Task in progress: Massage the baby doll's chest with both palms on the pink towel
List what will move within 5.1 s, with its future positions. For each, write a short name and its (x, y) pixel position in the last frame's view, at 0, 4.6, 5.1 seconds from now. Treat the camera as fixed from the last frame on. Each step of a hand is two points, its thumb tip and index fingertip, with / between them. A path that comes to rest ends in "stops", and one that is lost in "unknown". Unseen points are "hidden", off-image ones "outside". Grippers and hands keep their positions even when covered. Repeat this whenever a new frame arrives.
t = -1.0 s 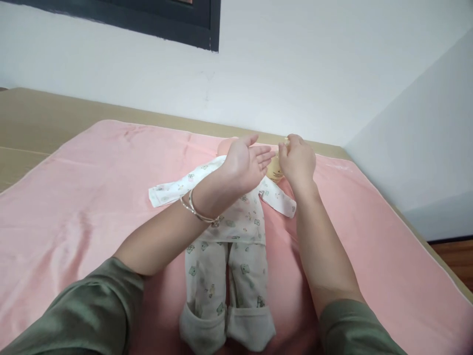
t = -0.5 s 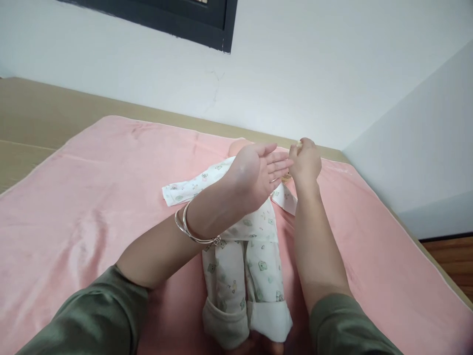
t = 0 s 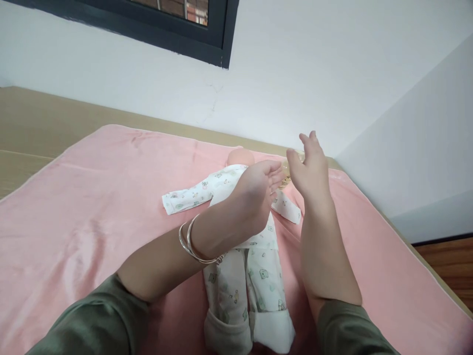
left hand: (283, 160)/(288, 158) (246, 149)/(284, 136) (297, 192)/(329, 203)
right hand: (288, 150)/(294, 133) (250, 275)/(238, 180) (327, 179)/(330, 124)

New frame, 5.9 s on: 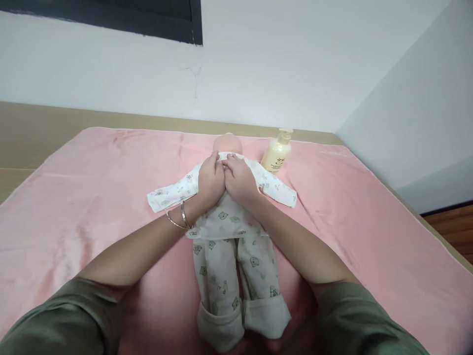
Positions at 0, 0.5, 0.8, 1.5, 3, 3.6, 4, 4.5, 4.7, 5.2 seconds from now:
left hand: (219, 158)/(223, 150) (219, 172)/(220, 159) (219, 170)/(223, 161) (219, 170)/(224, 164) (218, 171)/(225, 164) (221, 170)/(225, 165) (224, 175)/(227, 168) (229, 181)/(232, 169) (223, 172)/(228, 166) (229, 182)/(231, 169)
right hand: (227, 165)/(217, 159) (226, 171)/(227, 155) (225, 182)/(219, 166) (228, 173)/(221, 158) (225, 181)/(214, 167) (231, 176)/(233, 167) (231, 167)/(236, 157) (235, 167)/(233, 162) (234, 174)/(238, 163) (236, 164)/(236, 160)

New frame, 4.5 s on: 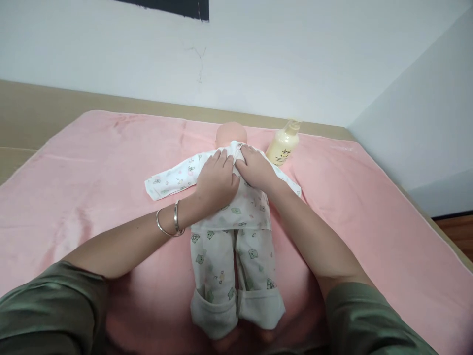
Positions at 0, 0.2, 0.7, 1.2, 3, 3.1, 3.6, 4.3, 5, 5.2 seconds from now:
left hand: (231, 171)/(235, 160) (225, 162)/(231, 156) (231, 173)/(234, 159) (224, 161)/(228, 154) (221, 160)/(228, 150) stops
right hand: (238, 157)/(237, 152) (237, 165)/(241, 153) (239, 155)/(239, 151) (232, 166)/(237, 150) (230, 169)/(236, 151) (231, 167)/(235, 151) (230, 169)/(235, 153) (234, 162)/(237, 147) stops

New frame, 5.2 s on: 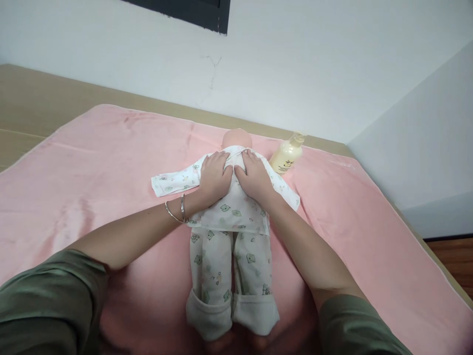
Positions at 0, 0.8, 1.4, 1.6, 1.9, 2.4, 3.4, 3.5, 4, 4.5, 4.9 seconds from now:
left hand: (228, 165)/(231, 155) (229, 161)/(233, 160) (229, 164)/(234, 160) (226, 159)/(231, 162) (233, 171)/(235, 159) (225, 160)/(231, 153) (230, 164)/(231, 153) (229, 164)/(230, 154) (229, 165)/(231, 165) (233, 172)/(236, 174) (231, 163)/(233, 164)
right hand: (237, 165)/(243, 150) (234, 172)/(236, 157) (236, 171)/(241, 155) (235, 173)/(234, 158) (238, 163)/(243, 149) (236, 171)/(238, 157) (237, 165)/(241, 155) (238, 165)/(241, 155) (237, 169)/(241, 155) (242, 163)/(240, 158) (239, 170)/(238, 158)

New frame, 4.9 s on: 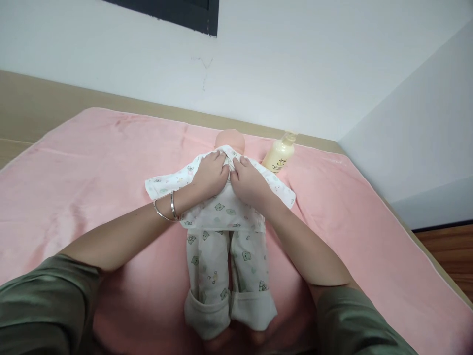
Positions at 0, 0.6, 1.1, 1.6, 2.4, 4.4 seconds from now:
left hand: (225, 164)/(227, 164) (226, 166)/(227, 165) (228, 168)/(229, 161) (221, 164)/(225, 155) (222, 165)/(226, 156) (281, 106)/(286, 118)
right hand: (233, 170)/(232, 158) (233, 167)/(235, 154) (233, 163)/(235, 154) (235, 166)/(232, 150) (235, 166)/(233, 149) (277, 132)/(282, 123)

